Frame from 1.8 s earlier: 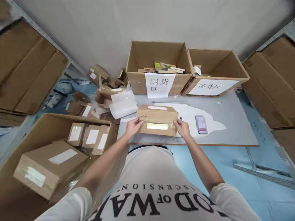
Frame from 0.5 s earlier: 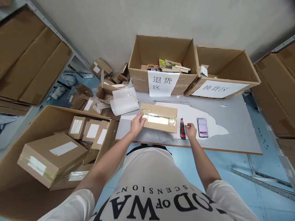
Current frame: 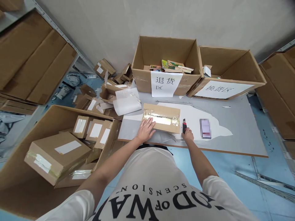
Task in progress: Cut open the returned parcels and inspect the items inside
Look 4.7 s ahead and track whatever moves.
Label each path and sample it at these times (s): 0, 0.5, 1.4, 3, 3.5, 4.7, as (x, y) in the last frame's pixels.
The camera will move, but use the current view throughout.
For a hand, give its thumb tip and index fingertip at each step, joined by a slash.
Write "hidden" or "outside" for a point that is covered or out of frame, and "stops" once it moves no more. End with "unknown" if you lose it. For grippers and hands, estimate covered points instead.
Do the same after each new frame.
red and black utility knife: (184, 126) (171, 107) (146, 112) hidden (203, 126) (209, 132)
left hand: (155, 131)/(156, 123) (154, 132)/(155, 123) (153, 134)/(155, 122) (154, 134)/(155, 122) (161, 132)/(158, 114) (160, 132)/(157, 115)
right hand: (182, 134)/(185, 130) (177, 114)/(175, 102) (159, 117)/(150, 114) unknown

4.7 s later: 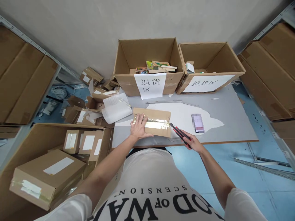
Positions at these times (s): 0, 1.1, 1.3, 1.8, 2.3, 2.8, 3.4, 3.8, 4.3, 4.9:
red and black utility knife: (181, 135) (176, 137) (173, 138) (177, 123) (168, 103) (165, 104) (169, 144) (167, 143) (180, 113) (180, 117)
left hand: (152, 134)/(147, 118) (133, 108)/(133, 105) (135, 109)/(137, 108) (132, 116)/(132, 114) (138, 136)/(137, 135) (139, 135)/(137, 135) (145, 105)/(145, 102) (149, 103)/(150, 103) (139, 120)/(136, 118) (142, 128)/(136, 116)
right hand: (183, 138)/(180, 129) (176, 139)/(176, 135) (173, 138)/(174, 136) (178, 121)/(177, 122) (168, 102)/(167, 102) (166, 102)/(166, 102) (168, 144)/(170, 141) (167, 140)/(167, 138) (177, 112)/(178, 112) (179, 118)/(178, 116)

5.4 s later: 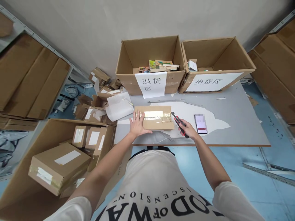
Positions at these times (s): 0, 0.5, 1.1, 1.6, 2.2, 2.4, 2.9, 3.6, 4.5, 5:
red and black utility knife: (180, 125) (179, 124) (181, 132) (178, 127) (176, 123) (175, 124) (162, 128) stops
left hand: (151, 131)/(143, 113) (152, 133)/(143, 114) (152, 133)/(143, 114) (151, 131)/(144, 115) (151, 137)/(149, 123) (151, 137)/(149, 124) (152, 141)/(149, 125) (152, 143)/(149, 125) (151, 142)/(149, 125) (135, 132)/(140, 113)
right hand: (179, 123)/(177, 119) (180, 127)/(177, 123) (183, 134)/(179, 129) unknown

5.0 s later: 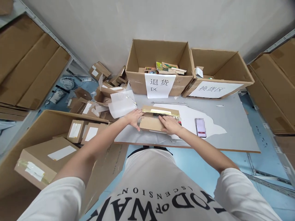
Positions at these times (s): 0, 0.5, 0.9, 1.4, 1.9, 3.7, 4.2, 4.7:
black book with 365 on the cover: hidden hidden hidden hidden hidden (160, 122) (162, 115) (169, 109)
white foam sleeve: (159, 122) (159, 122) (159, 122) (159, 122) (159, 122) (155, 122) (155, 116) (160, 110)
left hand: (141, 131)/(147, 113) (140, 128)/(148, 113) (152, 124)/(154, 120) (156, 129)/(156, 122) (147, 138)/(143, 114) (153, 134)/(142, 114) (152, 133)/(143, 111) (163, 128)/(156, 111)
right hand: (162, 128)/(159, 118) (160, 144)/(156, 138) (164, 125)/(161, 125) (168, 125)/(167, 121) (177, 128)/(180, 118) (160, 114)/(159, 111) (169, 115)/(167, 107) (176, 115)/(179, 106)

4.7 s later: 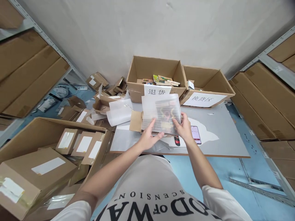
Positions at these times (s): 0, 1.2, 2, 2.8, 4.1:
black book with 365 on the cover: (167, 115) (160, 124) (167, 124) (174, 116) (163, 125)
white foam sleeve: (161, 114) (160, 122) (129, 113) (129, 122) (129, 122)
left hand: (163, 132)/(155, 116) (152, 120)/(153, 121) (116, 114)/(115, 111) (147, 111)/(162, 124) (158, 126)/(159, 121)
right hand: (174, 120)/(176, 112) (169, 127)/(168, 121) (180, 123)/(176, 120) (184, 124)/(183, 118) (179, 125)/(175, 121)

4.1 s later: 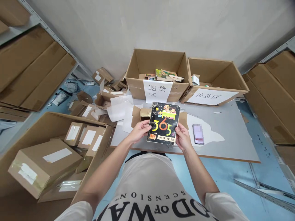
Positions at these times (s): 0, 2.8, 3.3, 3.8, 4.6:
small taped cardboard parcel: (157, 120) (153, 122) (109, 96) (95, 81) (111, 104)
black book with 365 on the cover: (163, 123) (165, 74) (165, 74) (165, 74) hidden
white foam sleeve: (128, 120) hidden (94, 115) (82, 89) (94, 99)
right hand: (175, 127)/(172, 121) (161, 132)/(160, 133) unknown

